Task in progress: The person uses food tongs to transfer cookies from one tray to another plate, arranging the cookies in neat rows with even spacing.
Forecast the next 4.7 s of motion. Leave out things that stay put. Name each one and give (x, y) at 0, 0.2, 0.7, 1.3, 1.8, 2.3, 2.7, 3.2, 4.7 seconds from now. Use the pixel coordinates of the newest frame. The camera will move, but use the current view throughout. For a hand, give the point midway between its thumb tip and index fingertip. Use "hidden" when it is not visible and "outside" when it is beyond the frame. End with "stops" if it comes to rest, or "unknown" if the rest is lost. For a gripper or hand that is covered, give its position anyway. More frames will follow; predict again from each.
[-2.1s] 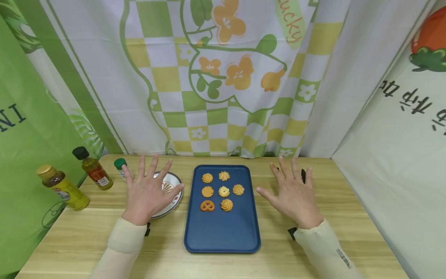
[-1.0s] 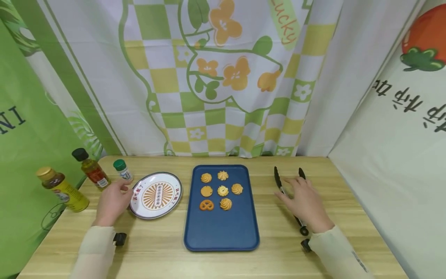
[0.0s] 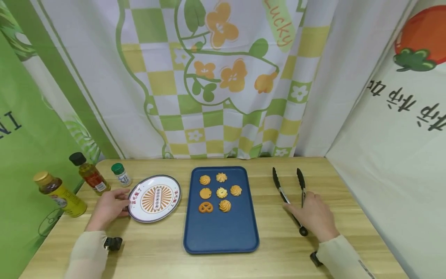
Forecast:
black-tipped metal tongs: (293, 195) (293, 194) (294, 194) (294, 191) (286, 189) (267, 188) (251, 189) (236, 187) (226, 187)
right hand: (298, 198) (298, 198) (298, 198) (299, 196) (293, 191) (275, 190) (259, 189) (244, 189) (234, 189)

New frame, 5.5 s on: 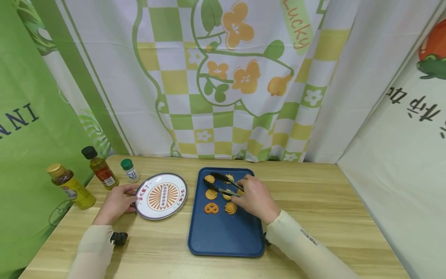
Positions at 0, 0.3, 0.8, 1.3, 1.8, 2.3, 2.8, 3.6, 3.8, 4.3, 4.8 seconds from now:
black-tipped metal tongs: (231, 188) (225, 186) (201, 188) (180, 188) (180, 191) (183, 191) (195, 192) (218, 195) (222, 195) (242, 190) (249, 191)
round swirl cookie: (210, 179) (204, 177) (180, 179) (159, 182) stops
right hand: (238, 190) (232, 188) (209, 189) (189, 189) (189, 193) (193, 192) (204, 193) (227, 198) (233, 197) (252, 194) (257, 192)

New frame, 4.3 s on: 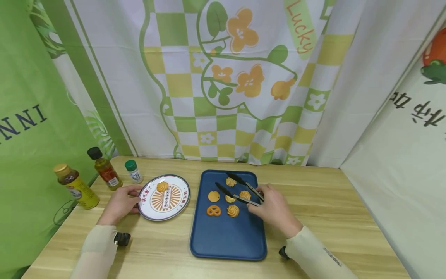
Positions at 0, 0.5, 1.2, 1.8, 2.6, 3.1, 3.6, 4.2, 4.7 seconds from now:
black-tipped metal tongs: (245, 193) (251, 193) (251, 192) (248, 192) (225, 188) (206, 190) (194, 191) stops
star-shaped piped cookie: (231, 181) (231, 181) (231, 181) (227, 180) (203, 178) (185, 182) (174, 184) stops
right hand: (255, 197) (260, 195) (258, 195) (255, 195) (231, 190) (214, 192) (201, 192) stops

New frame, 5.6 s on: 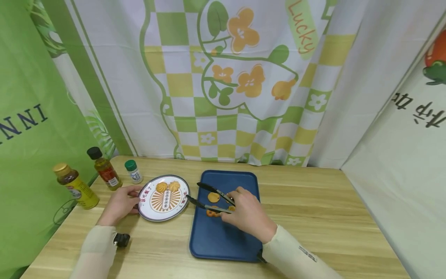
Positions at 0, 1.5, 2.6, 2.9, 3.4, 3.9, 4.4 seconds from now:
black-tipped metal tongs: (217, 203) (237, 204) (237, 204) (238, 203) (237, 201) (225, 197) (200, 195)
flat round golden cookie: (213, 197) (213, 197) (214, 194) (217, 193) (218, 190) (205, 187) (180, 186)
right hand: (228, 205) (247, 205) (246, 206) (247, 206) (246, 203) (234, 199) (209, 197)

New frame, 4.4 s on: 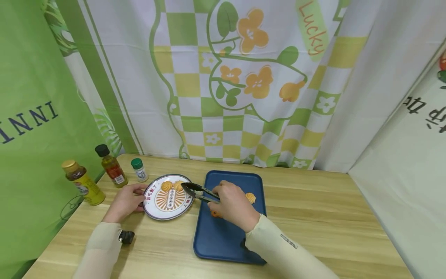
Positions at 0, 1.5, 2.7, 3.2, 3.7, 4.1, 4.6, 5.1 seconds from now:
black-tipped metal tongs: (205, 195) (175, 195) (179, 197) (198, 202) (221, 206) (243, 208) (255, 208) (255, 208)
flat round golden cookie: (185, 186) (156, 189) (160, 198) stops
right hand: (214, 198) (186, 202) (189, 200) (207, 203) (231, 208) (251, 211) (264, 211) (264, 212)

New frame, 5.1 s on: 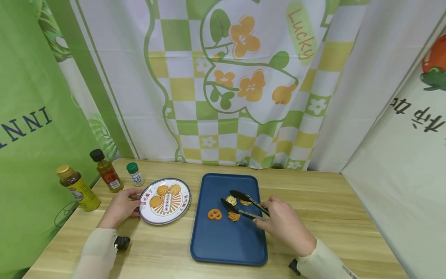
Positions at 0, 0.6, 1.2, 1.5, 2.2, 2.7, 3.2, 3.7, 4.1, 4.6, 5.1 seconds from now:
black-tipped metal tongs: (251, 209) (251, 208) (239, 205) (229, 205) (194, 207) (188, 206) (188, 207) (192, 208) (204, 212) (225, 216) (251, 214)
pale flower cookie with center hole: (231, 200) (231, 200) (218, 196) (208, 196) (172, 198) (169, 199) stops
right hand: (260, 212) (259, 212) (246, 206) (236, 207) (203, 208) (198, 208) (197, 209) (202, 210) (214, 214) (236, 221) (260, 219)

